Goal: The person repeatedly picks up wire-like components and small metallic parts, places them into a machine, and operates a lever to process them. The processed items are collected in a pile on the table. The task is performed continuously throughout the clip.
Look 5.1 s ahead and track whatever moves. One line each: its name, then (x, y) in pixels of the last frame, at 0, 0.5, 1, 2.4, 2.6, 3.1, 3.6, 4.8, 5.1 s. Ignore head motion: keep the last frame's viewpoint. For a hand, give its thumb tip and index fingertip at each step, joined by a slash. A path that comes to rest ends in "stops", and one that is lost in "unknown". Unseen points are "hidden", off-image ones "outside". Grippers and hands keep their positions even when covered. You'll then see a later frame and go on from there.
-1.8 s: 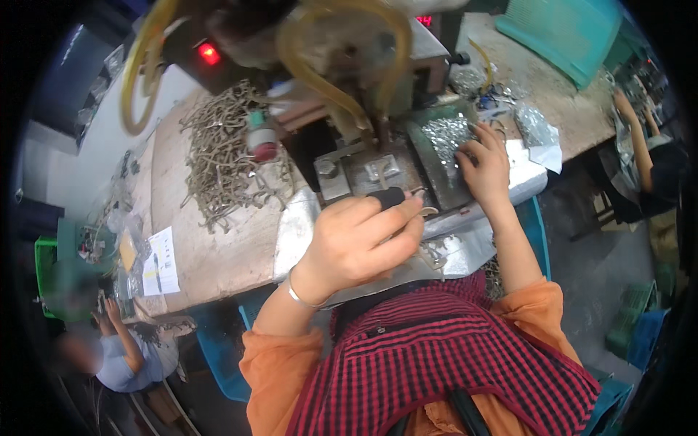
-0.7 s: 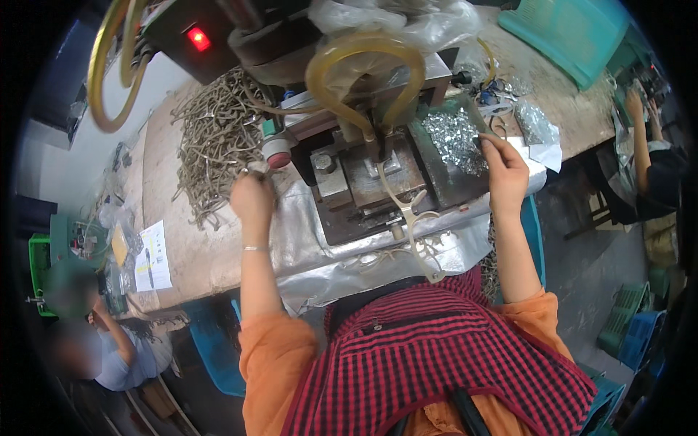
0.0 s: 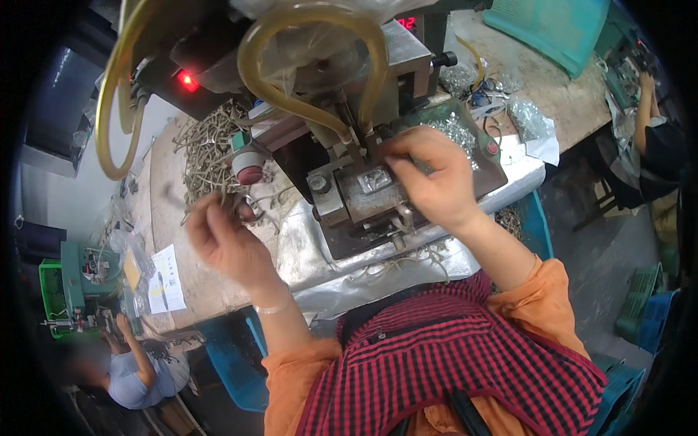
beige half-rim eyeglass frame: (224, 201) (239, 193) (406, 216) (402, 224) (402, 224) hidden hidden hidden hidden
beige half-rim eyeglass frame: hidden hidden hidden (251, 188) (261, 202) (236, 244) (407, 222) (400, 222) hidden
beige half-rim eyeglass frame: hidden hidden hidden hidden hidden hidden hidden (262, 193) (244, 231)
left hand: (214, 212)/(212, 204) (233, 204)/(212, 202) (390, 240)/(398, 234) (264, 185)/(259, 178) (262, 194)/(276, 190) (264, 236)/(287, 200) (396, 207)/(430, 208) (257, 187)/(257, 191) (227, 220)/(219, 221)
right hand: (400, 158)/(395, 146) (375, 170)/(376, 132) (444, 156)/(444, 140) (453, 166)/(450, 155) (389, 164)/(392, 132) (385, 180)/(388, 128) (442, 163)/(441, 151) (410, 156)/(406, 139) (382, 166)/(389, 115)

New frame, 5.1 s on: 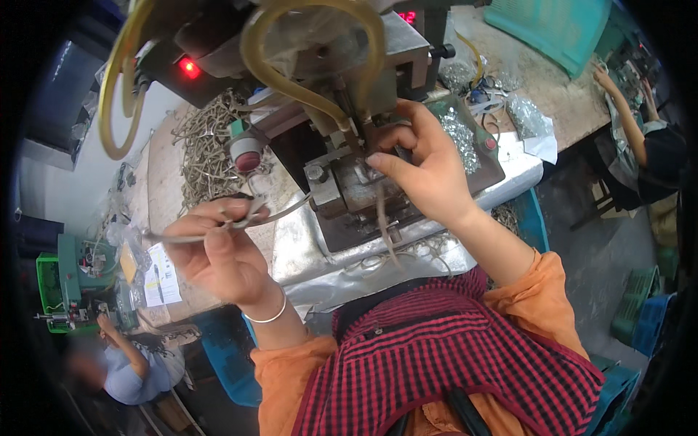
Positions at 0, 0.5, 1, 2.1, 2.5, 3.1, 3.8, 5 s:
beige half-rim eyeglass frame: (240, 221) (405, 206) (396, 215) (396, 215) hidden hidden hidden hidden
beige half-rim eyeglass frame: hidden hidden hidden (269, 204) (237, 214) (423, 206) (407, 209) hidden
beige half-rim eyeglass frame: hidden hidden hidden hidden hidden (258, 228) (256, 218) (369, 266)
left hand: (223, 211)/(215, 211) (403, 229)/(398, 232) (337, 245)/(336, 242) (261, 197)/(263, 191) (263, 210)/(266, 188) (398, 195)/(425, 202) (260, 224)/(256, 223) (358, 246)/(373, 235)
right hand: (377, 158)/(384, 108) (446, 149)/(447, 134) (453, 138)/(452, 132) (385, 157)/(389, 123) (376, 173)/(376, 124) (457, 144)/(457, 137) (454, 149)/(453, 139) (432, 152)/(432, 131)

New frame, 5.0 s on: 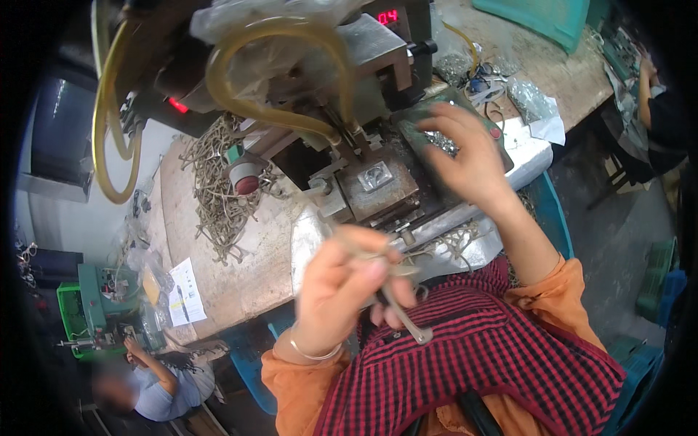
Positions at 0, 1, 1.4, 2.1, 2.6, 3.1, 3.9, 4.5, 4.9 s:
beige half-rim eyeglass frame: (376, 272) (403, 221) (403, 221) (403, 221) hidden hidden hidden hidden hidden
beige half-rim eyeglass frame: hidden hidden hidden (252, 240) (417, 207) (407, 216) (407, 216) hidden hidden
beige half-rim eyeglass frame: hidden hidden hidden hidden hidden hidden (254, 234) (225, 219) (405, 217)
left hand: (365, 254)/(379, 241) (243, 216)/(234, 206) (249, 196)/(245, 189) (242, 234)/(230, 230) (413, 230)/(415, 226) (340, 238)/(337, 226) (242, 224)/(239, 223) (228, 208)/(222, 196) (388, 206)/(421, 209)
right hand: (437, 149)/(434, 127) (464, 135)/(461, 128) (474, 144)/(474, 136) (383, 165)/(381, 122) (453, 142)/(454, 127) (470, 128)/(467, 122) (459, 153)/(455, 143) (374, 166)/(373, 121) (421, 143)/(418, 107)

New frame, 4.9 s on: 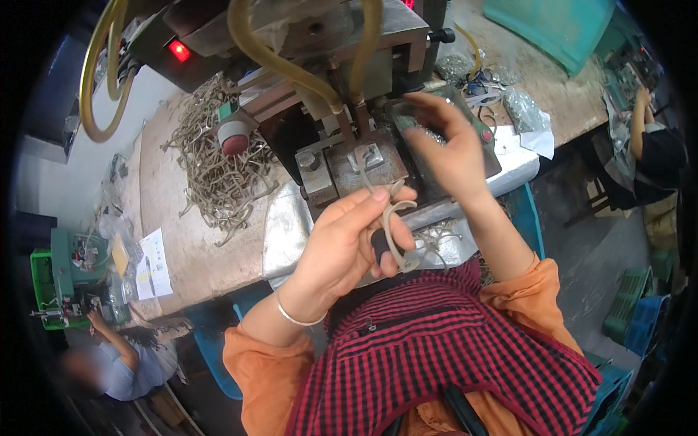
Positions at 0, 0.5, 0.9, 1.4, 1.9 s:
left hand: (376, 191)/(407, 199) (370, 189)/(409, 197) (223, 238)/(235, 229) (245, 203)/(242, 199) (217, 191)/(219, 175)
right hand: (413, 134)/(415, 98) (421, 186)/(417, 181) (418, 175)/(417, 165) (465, 153)/(464, 144) (379, 143)/(382, 111)

